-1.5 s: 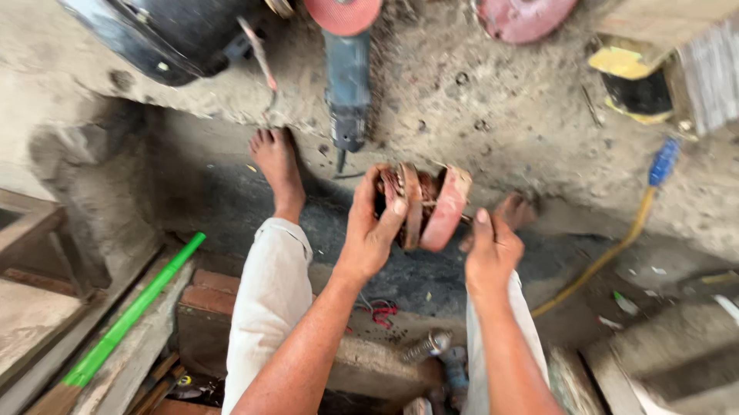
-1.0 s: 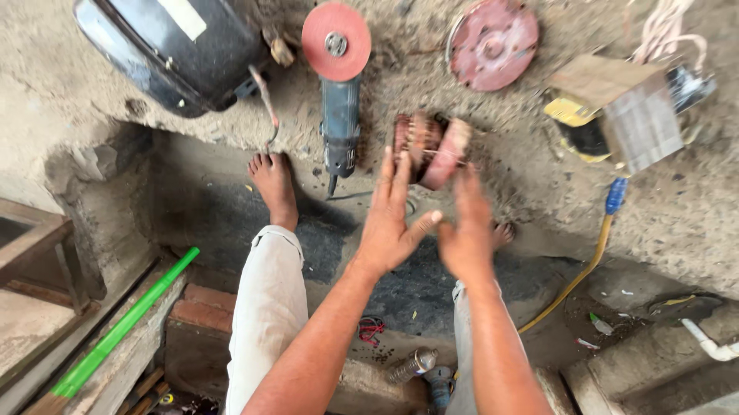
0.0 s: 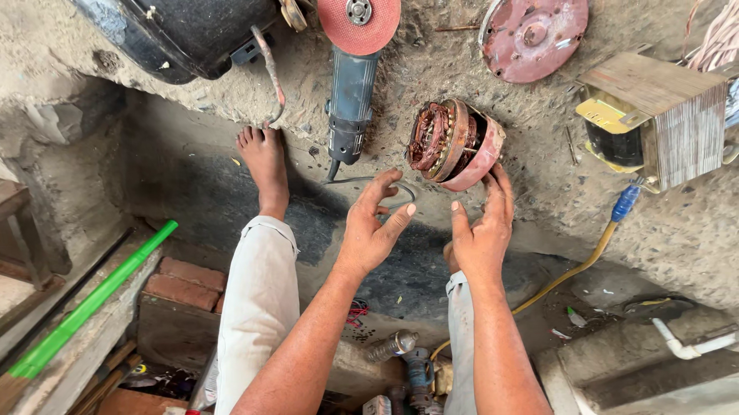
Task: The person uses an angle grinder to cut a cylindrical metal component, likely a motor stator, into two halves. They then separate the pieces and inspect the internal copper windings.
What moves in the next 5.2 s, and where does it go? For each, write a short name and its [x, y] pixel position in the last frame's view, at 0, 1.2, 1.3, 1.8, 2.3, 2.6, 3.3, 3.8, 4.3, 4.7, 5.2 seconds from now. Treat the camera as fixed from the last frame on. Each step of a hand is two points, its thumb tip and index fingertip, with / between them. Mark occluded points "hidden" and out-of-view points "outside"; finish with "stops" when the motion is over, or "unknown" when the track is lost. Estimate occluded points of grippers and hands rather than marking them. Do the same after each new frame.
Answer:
copper-wound motor stator: [440, 139] [440, 139] [440, 139] [440, 139] [440, 139] [428, 136] [436, 140] [440, 140] [433, 135] [424, 135] [424, 135]
pink motor housing with rotor: [478, 154] [476, 150] [476, 150] [476, 150] [476, 150] [465, 136] [478, 129] [478, 128] [476, 130] [468, 138] [468, 138]
angle grinder with red disc: [352, 71] [358, 116] [372, 217] [492, 249] [478, 228] [469, 217] [470, 218] [478, 216] [452, 234] [493, 248] [482, 237]
left hand: [414, 210]/[398, 171] [390, 176]/[345, 147] [392, 269]/[369, 226] [405, 316]/[422, 269] [383, 222]/[397, 193] [395, 174]/[400, 136] [411, 166]/[412, 148] [413, 166]/[412, 154] [415, 168]/[413, 154] [396, 176]/[393, 168] [403, 283]/[430, 232]
right hand: [457, 205]/[485, 172] [405, 239]/[409, 222] [399, 268]/[388, 225] [487, 260]/[485, 224] [464, 239]/[467, 218] [456, 223]/[457, 210] [457, 224]/[460, 212] [463, 224]/[475, 207] [442, 240]/[443, 224] [490, 253]/[484, 232] [483, 244]/[476, 226]

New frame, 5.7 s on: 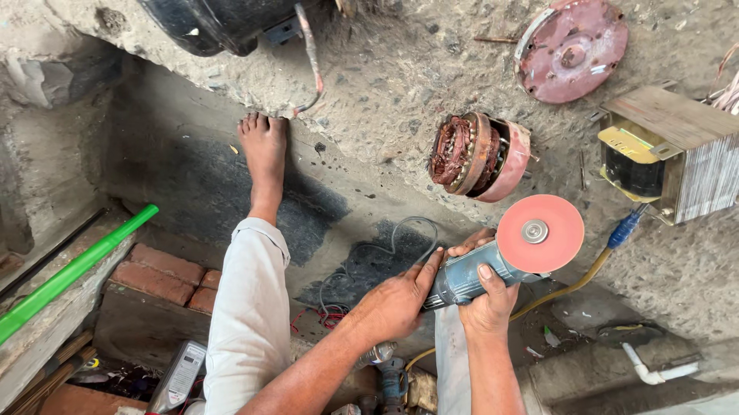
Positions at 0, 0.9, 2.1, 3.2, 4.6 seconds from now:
copper-wound motor stator: [461, 152] [461, 152] [447, 155] [410, 243] [389, 230]
pink motor housing with rotor: [506, 161] [506, 161] [495, 165] [525, 154] [525, 154]
angle grinder with red disc: [494, 261] [480, 274] [398, 62] stops
left hand: [411, 309]/[436, 243] [438, 310]/[427, 242] [452, 142]/[434, 154] [386, 209]/[410, 216] [404, 208]/[395, 223]
right hand: [481, 270]/[486, 241] [455, 277]/[463, 233] [469, 240]/[464, 233] [486, 244]/[464, 230] [534, 198]/[568, 183]

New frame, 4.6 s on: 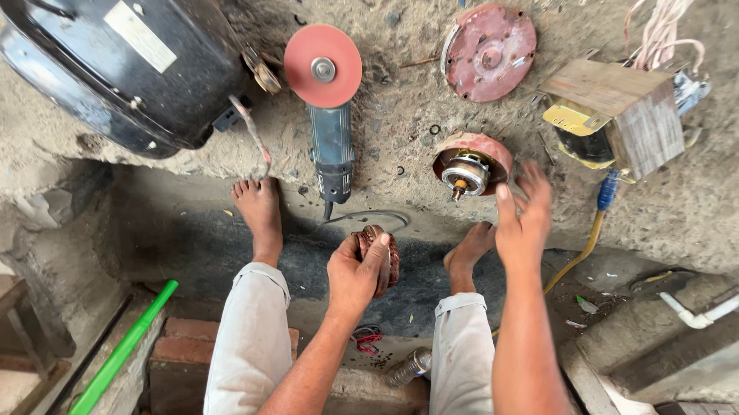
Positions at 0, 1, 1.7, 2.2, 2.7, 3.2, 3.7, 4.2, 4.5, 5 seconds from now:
pink motor housing with rotor: [471, 165] outside hidden hidden hidden hidden hidden hidden hidden hidden
long thin bolt: [546, 148] hidden hidden hidden hidden [547, 155] [476, 106] [375, 36] stops
left hand: [383, 237]/[380, 252] [378, 232]/[370, 249] [376, 233]/[371, 250] [378, 236]/[371, 252] [373, 237]/[370, 254] [376, 241]/[372, 256] [377, 240]/[370, 259] [375, 238]/[370, 256] [366, 235]/[371, 249] [364, 237]/[386, 242]
right hand: [503, 192]/[531, 170] outside [474, 121]/[473, 126] [456, 162]/[457, 166] [524, 166]/[526, 160] [544, 171]/[560, 166] [469, 169]/[465, 167] [454, 135]/[451, 118] [411, 179]/[409, 171] [381, 279]/[405, 225]

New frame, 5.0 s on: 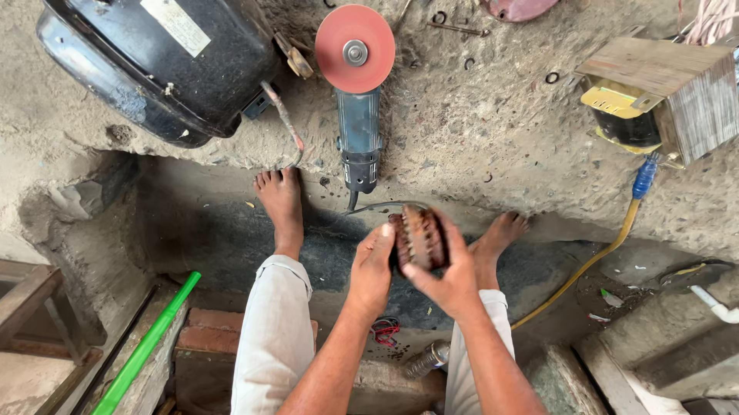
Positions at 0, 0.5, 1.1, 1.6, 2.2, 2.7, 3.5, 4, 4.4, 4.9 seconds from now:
copper-wound motor stator: [418, 241] [494, 152] [491, 153] [485, 154] [485, 154] [485, 154] [485, 154] [485, 154] [485, 154] [504, 156]
angle grinder with red disc: [358, 101] [358, 101] [358, 101] [358, 101] [352, 103] [439, 282] [551, 284] [534, 269] [523, 258] [509, 251]
left hand: [392, 224]/[414, 230] [413, 241]/[416, 242] [407, 236]/[410, 239] [384, 229]/[381, 231] [378, 153]/[312, 132] [444, 321]/[415, 293] [463, 344]/[476, 295] [461, 341]/[474, 305] [427, 225]/[420, 221] [501, 127]/[480, 145]
right hand: [410, 267]/[434, 212] [517, 158]/[509, 152] [497, 171]/[508, 161] [515, 238]/[520, 223] [433, 277]/[434, 271] [445, 322]/[429, 284] [540, 289]/[515, 264] [519, 276]/[507, 253] [487, 264]/[494, 253] [476, 260]/[490, 248]

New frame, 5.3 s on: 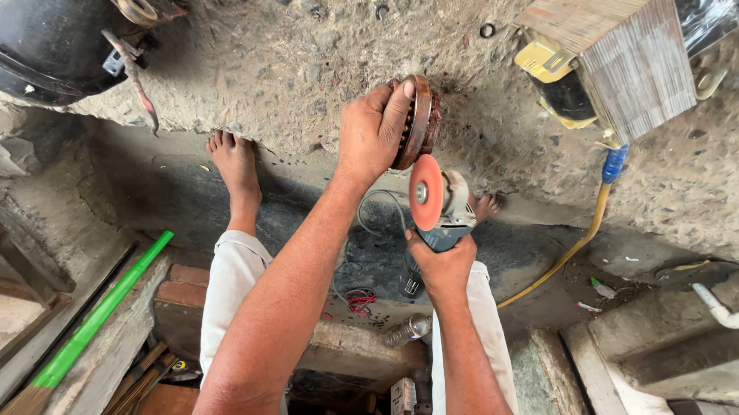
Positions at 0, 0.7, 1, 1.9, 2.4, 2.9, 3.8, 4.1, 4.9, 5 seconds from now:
copper-wound motor stator: [416, 121] [426, 122] [425, 122] [424, 124] [423, 124] [423, 123] [425, 121] [423, 123] [389, 91] [392, 96]
angle grinder with red disc: [436, 222] [441, 219] [441, 217] [439, 216] [439, 215] [441, 212] [446, 207] [449, 205] [455, 215] [444, 217]
left hand: [408, 85]/[401, 110] [416, 91]/[411, 115] [415, 93]/[410, 117] [412, 93]/[409, 119] [413, 93]/[411, 118] [414, 95]/[411, 119] [416, 94]/[411, 122] [414, 95]/[410, 121] [351, 66]/[378, 75] [356, 69]/[383, 86]
right hand: [409, 233]/[427, 222] [407, 226]/[418, 221] [406, 222]/[419, 218] [404, 220]/[413, 219] [403, 219]/[412, 218] [403, 217]/[413, 217] [409, 213]/[422, 213] [413, 211]/[424, 209] [422, 222]/[432, 214] [410, 226]/[421, 219]

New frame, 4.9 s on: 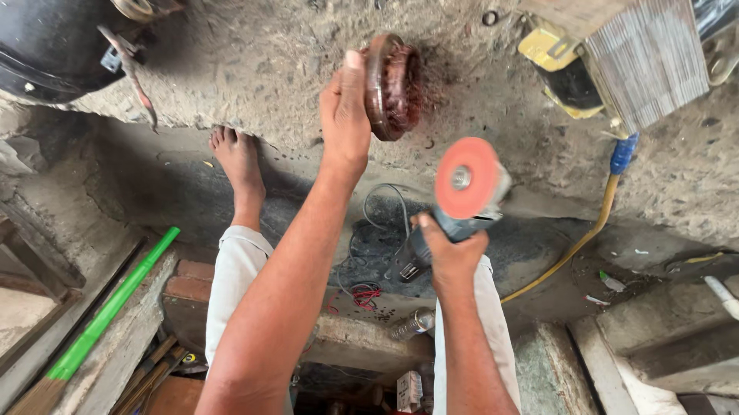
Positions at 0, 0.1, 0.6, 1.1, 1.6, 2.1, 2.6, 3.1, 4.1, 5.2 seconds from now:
copper-wound motor stator: [391, 88] [394, 92] [413, 112] [405, 113] [396, 113] [391, 113] [405, 117] [414, 111] [408, 104] [420, 109]
angle grinder with red disc: [457, 211] [446, 213] [435, 213] [425, 214] [425, 214] [423, 215] [426, 211] [432, 210] [438, 194] [453, 184]
left hand: [353, 63]/[380, 72] [358, 65]/[385, 83] [398, 72]/[398, 92] [387, 69]/[399, 98] [379, 69]/[393, 95] [369, 72]/[379, 102] [390, 81]/[399, 97] [397, 81]/[400, 111] [392, 77]/[401, 98] [408, 88]/[414, 99]
right hand: [425, 219]/[435, 210] [413, 222]/[424, 215] [405, 224]/[417, 216] [399, 224]/[421, 208] [398, 224]/[436, 198] [398, 226]/[425, 203] [400, 222]/[417, 211] [400, 218]/[414, 212] [403, 207]/[413, 203] [416, 200]/[430, 195]

